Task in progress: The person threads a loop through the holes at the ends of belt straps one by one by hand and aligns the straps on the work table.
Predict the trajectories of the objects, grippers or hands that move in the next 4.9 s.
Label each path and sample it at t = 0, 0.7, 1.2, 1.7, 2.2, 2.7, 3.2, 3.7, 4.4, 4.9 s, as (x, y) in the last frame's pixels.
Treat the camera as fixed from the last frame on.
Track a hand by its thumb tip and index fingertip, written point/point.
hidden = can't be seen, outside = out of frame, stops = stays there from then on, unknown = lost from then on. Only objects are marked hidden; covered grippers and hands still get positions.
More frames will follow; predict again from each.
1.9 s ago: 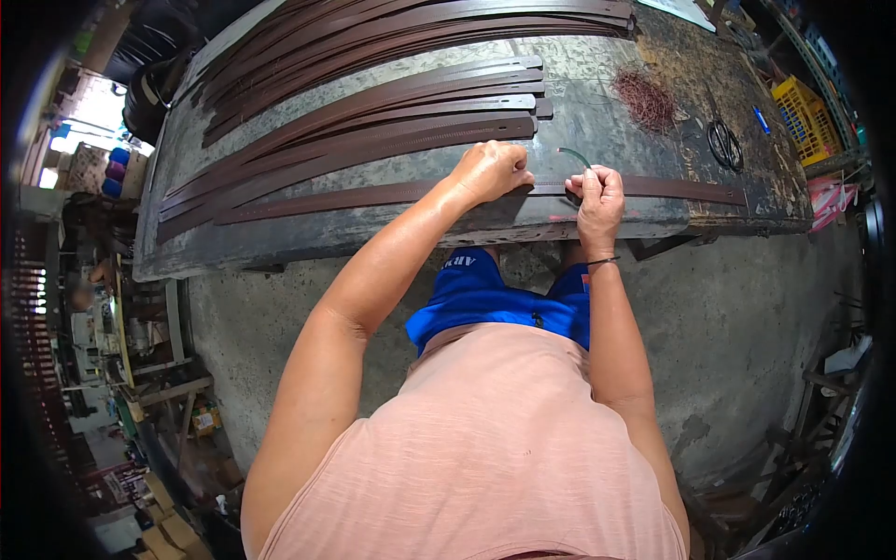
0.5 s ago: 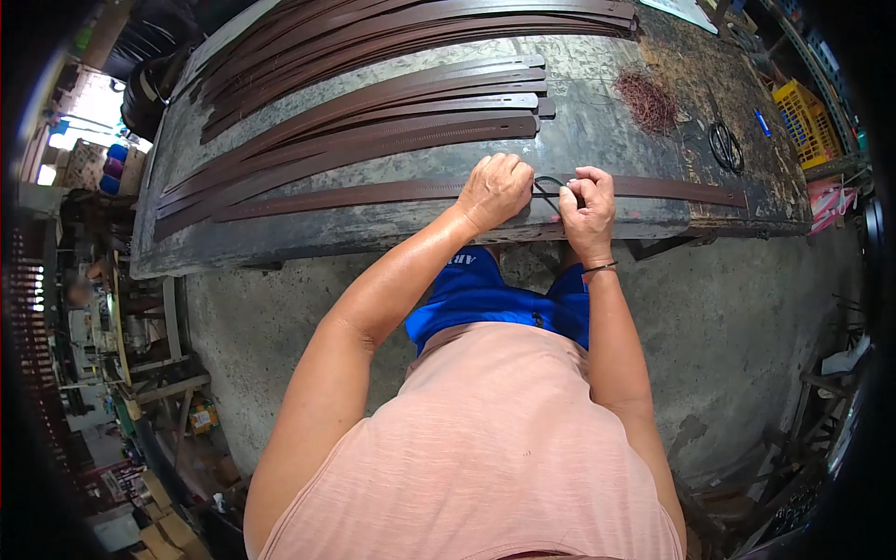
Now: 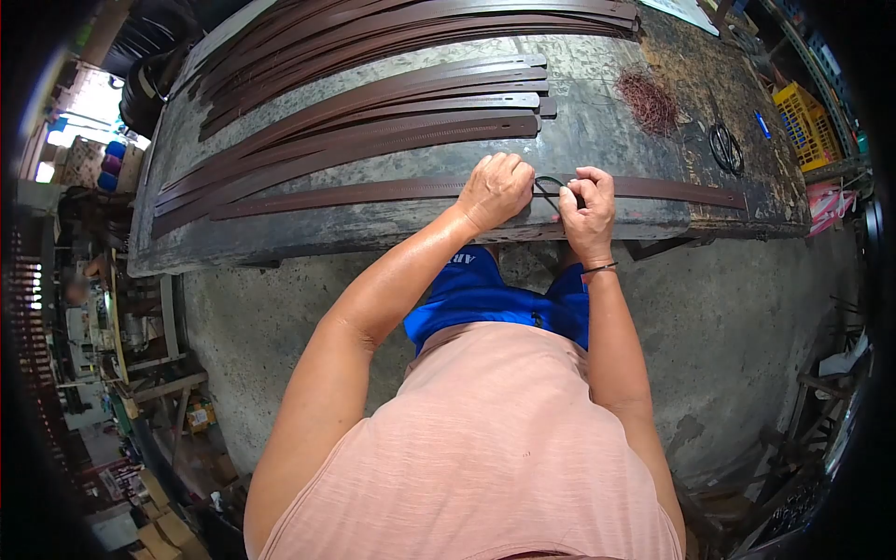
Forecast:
curved dark green stick with glowing tip: (554, 179) (566, 169) (575, 163) (576, 161) (576, 160) (577, 158) (575, 158) (576, 155) (543, 181) (541, 181)
left hand: (526, 182)/(525, 178) (516, 183)/(521, 166) (518, 177)/(526, 162) (518, 179)/(516, 172) (526, 189)/(520, 185) (532, 193)/(521, 188) (521, 195)/(501, 197) (518, 188)/(527, 169) (514, 182)/(512, 178) (515, 182)/(511, 178)
right hand: (565, 190)/(569, 190) (576, 183)/(579, 186) (584, 177)/(584, 184) (586, 175)/(584, 183) (586, 176)/(585, 184) (588, 173)/(584, 179) (586, 174)/(584, 180) (589, 171)/(585, 175) (554, 190)/(559, 191) (553, 191)/(557, 191)

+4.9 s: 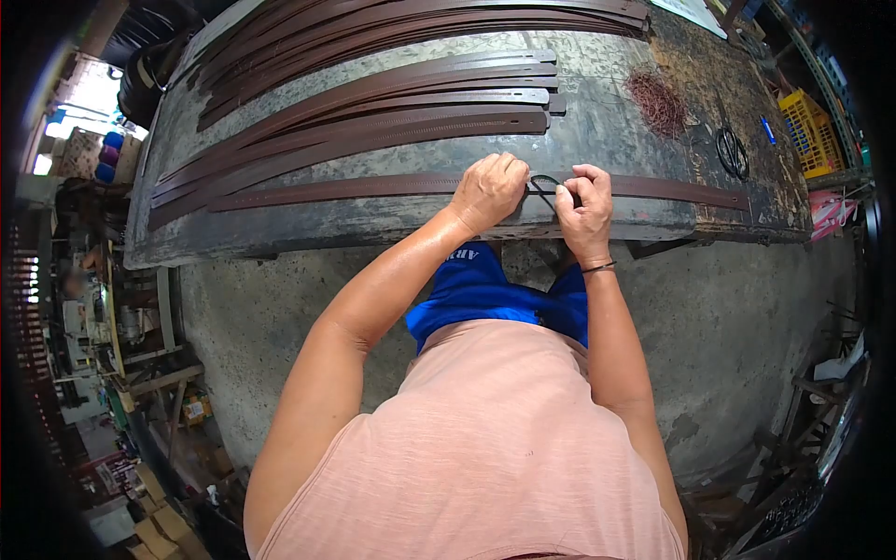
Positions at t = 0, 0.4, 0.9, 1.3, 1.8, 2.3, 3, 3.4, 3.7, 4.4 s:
brown leather belt strap: (476, 182) (474, 182) (470, 182) (469, 182) (467, 181) (464, 180) (527, 172) stops
curved dark green stick with glowing tip: (550, 179) (552, 176) (548, 178) (547, 178) (552, 177) (551, 178) (618, 160) (618, 158) (623, 155) (709, 319)
left hand: (523, 179)/(520, 175) (518, 180)/(518, 175) (516, 182)/(518, 175) (516, 181)/(518, 176) (513, 172)/(512, 166) (513, 167)/(511, 160) (512, 194)/(515, 188) (652, 71)/(668, 51) (683, 277)/(663, 262) (646, 526)/(640, 535)
right hand: (562, 189)/(566, 189) (564, 188)/(569, 189) (560, 189)/(564, 188) (559, 189)/(564, 188) (563, 188)/(568, 188) (561, 189)/(566, 189) (629, 176)/(624, 179) (628, 177)/(624, 181) (631, 175)/(624, 178) (703, 328)/(699, 328)

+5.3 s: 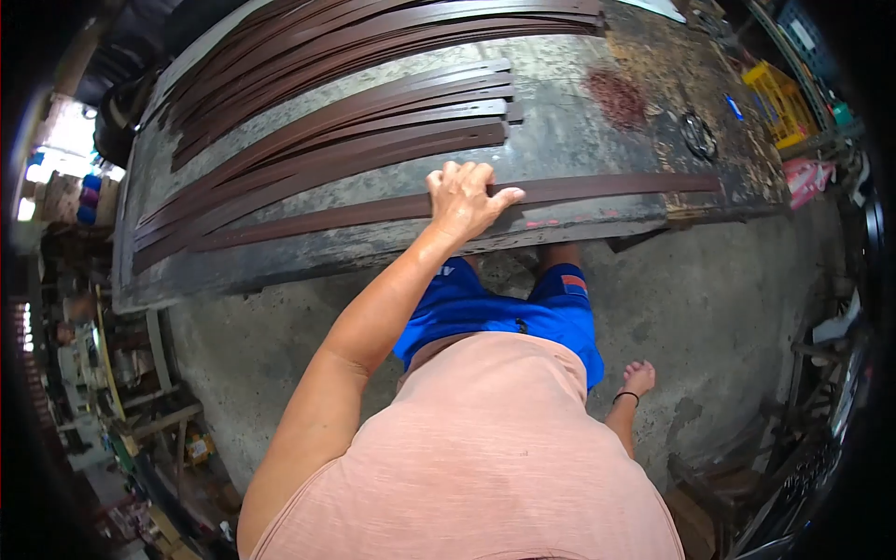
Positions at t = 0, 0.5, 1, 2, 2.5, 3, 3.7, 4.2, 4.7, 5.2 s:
brown leather belt strap: (459, 202) (439, 201) (351, 215) (332, 217) stops
curved dark green stick with glowing tip: hidden hidden (701, 308) (630, 167) (571, 140) (570, 142) (554, 152) (530, 186) stops
left hand: (516, 197)/(488, 184) (384, 203)/(351, 202) (424, 205)/(419, 174) (511, 205)/(499, 178) (509, 201)/(486, 169) (516, 202)/(510, 183) (506, 187)/(499, 184) (500, 189)/(498, 185) unknown
right hand: (647, 359)/(644, 357) (671, 354)/(661, 350) (699, 323)/(701, 316) (635, 192)/(631, 188) (578, 161)/(569, 165) (576, 164)/(567, 168) (565, 172)/(561, 180) (545, 197)/(548, 197) stops

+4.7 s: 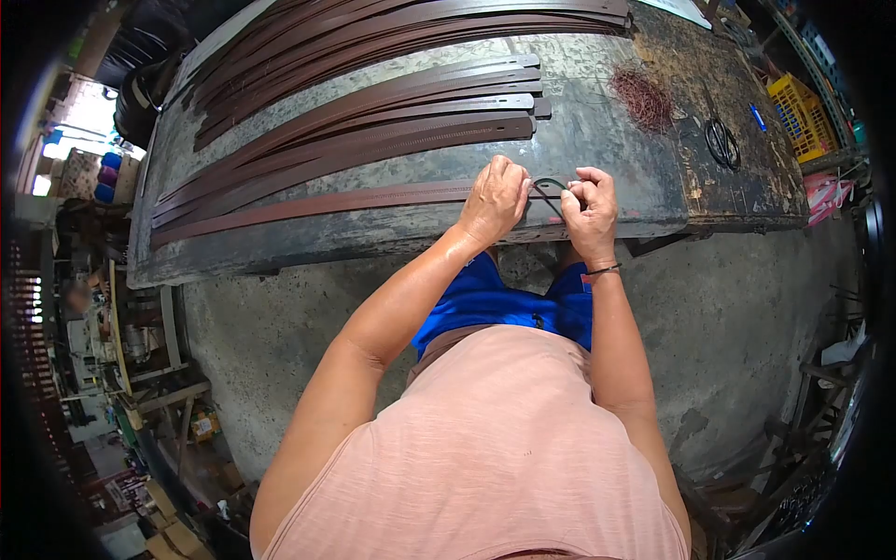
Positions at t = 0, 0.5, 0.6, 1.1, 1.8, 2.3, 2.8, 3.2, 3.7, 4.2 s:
curved dark green stick with glowing tip: (553, 181) (554, 179) (554, 180) (555, 181) (558, 176) (711, 243) hidden hidden hidden hidden
right hand: (566, 194)/(571, 193) (567, 193)/(571, 192) (566, 194)/(571, 192) (568, 194)/(572, 193) (572, 189)/(575, 192) (707, 260)/(702, 258) (639, 371)/(635, 374) (640, 381)/(637, 385) (645, 358)/(641, 361) (637, 377)/(635, 380)

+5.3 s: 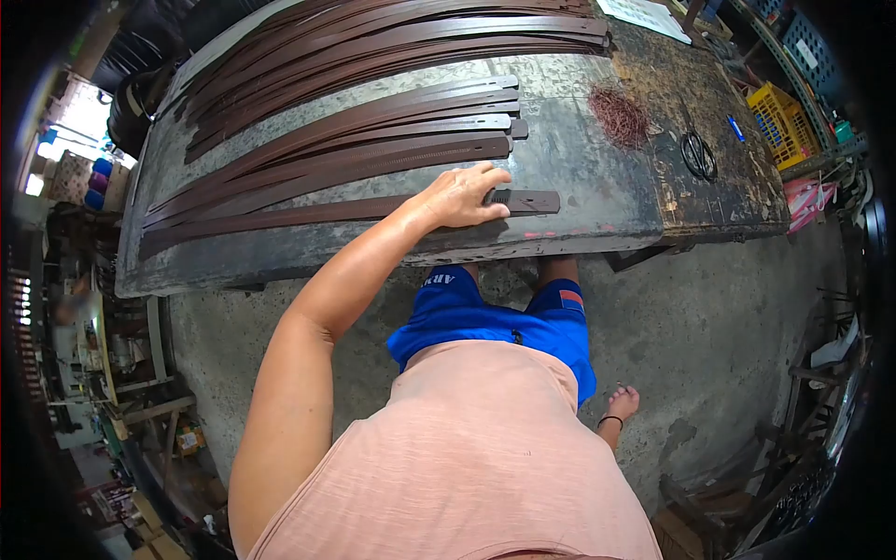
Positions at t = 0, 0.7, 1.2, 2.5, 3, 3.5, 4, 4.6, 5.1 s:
curved dark green stick with glowing tip: hidden hidden (705, 255) (540, 196) (541, 196) (540, 197) (540, 197) (577, 179) (648, 169)
left hand: (504, 203)/(505, 182) (521, 215)/(534, 205) (514, 204)/(512, 199) (512, 203)/(508, 197) unknown
right hand: (630, 386)/(627, 384) (646, 393)/(641, 390) (697, 278)/(705, 269) (553, 209)/(557, 208) (555, 210)/(558, 210) (553, 210)/(558, 209) (554, 210)/(559, 211) (585, 195)/(585, 199) (647, 181)/(641, 188)

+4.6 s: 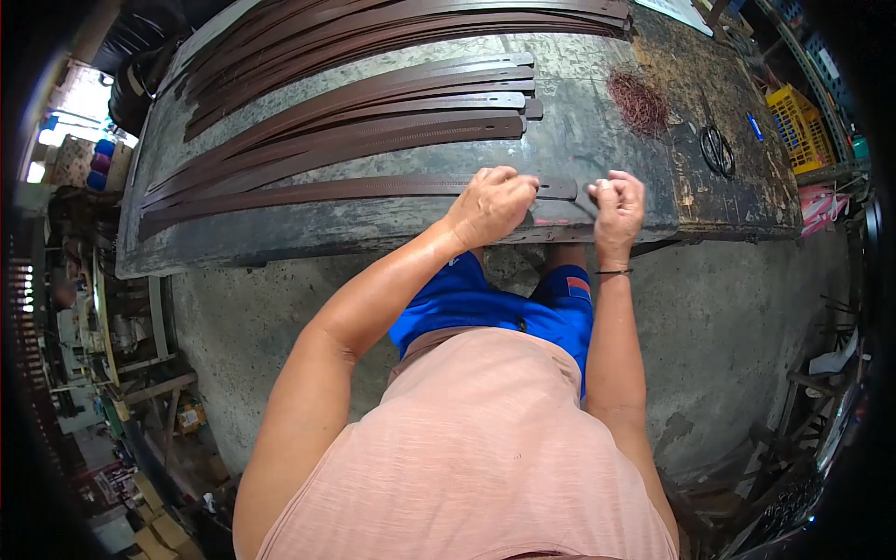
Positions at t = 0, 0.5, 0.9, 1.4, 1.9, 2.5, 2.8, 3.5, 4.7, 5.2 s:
brown leather belt strap: (350, 188) (350, 188) (355, 186) (354, 187) (354, 189) (354, 188) (353, 188) (354, 188) (323, 213) (344, 230)
curved dark green stick with glowing tip: (594, 165) (667, 160) (650, 157) (557, 180) (554, 180) (556, 180) (553, 181) (596, 151) hidden hidden
left hand: (521, 199)/(525, 191) (626, 113)/(625, 109) (537, 204)/(546, 182) (519, 196)/(517, 184) (518, 196)/(516, 185) (523, 196)/(516, 190) (520, 192)/(514, 189) (523, 196)/(513, 176) (465, 228)/(464, 187) (263, 254)/(259, 221)
right hand: (601, 183)/(601, 187) (665, 173)/(658, 179) (652, 173)/(647, 175) (570, 195)/(574, 196) (569, 196)/(573, 196) (571, 195)/(575, 196) (569, 197)/(573, 196) (602, 175)/(596, 178) (682, 169)/(682, 160) (792, 251)/(795, 248)

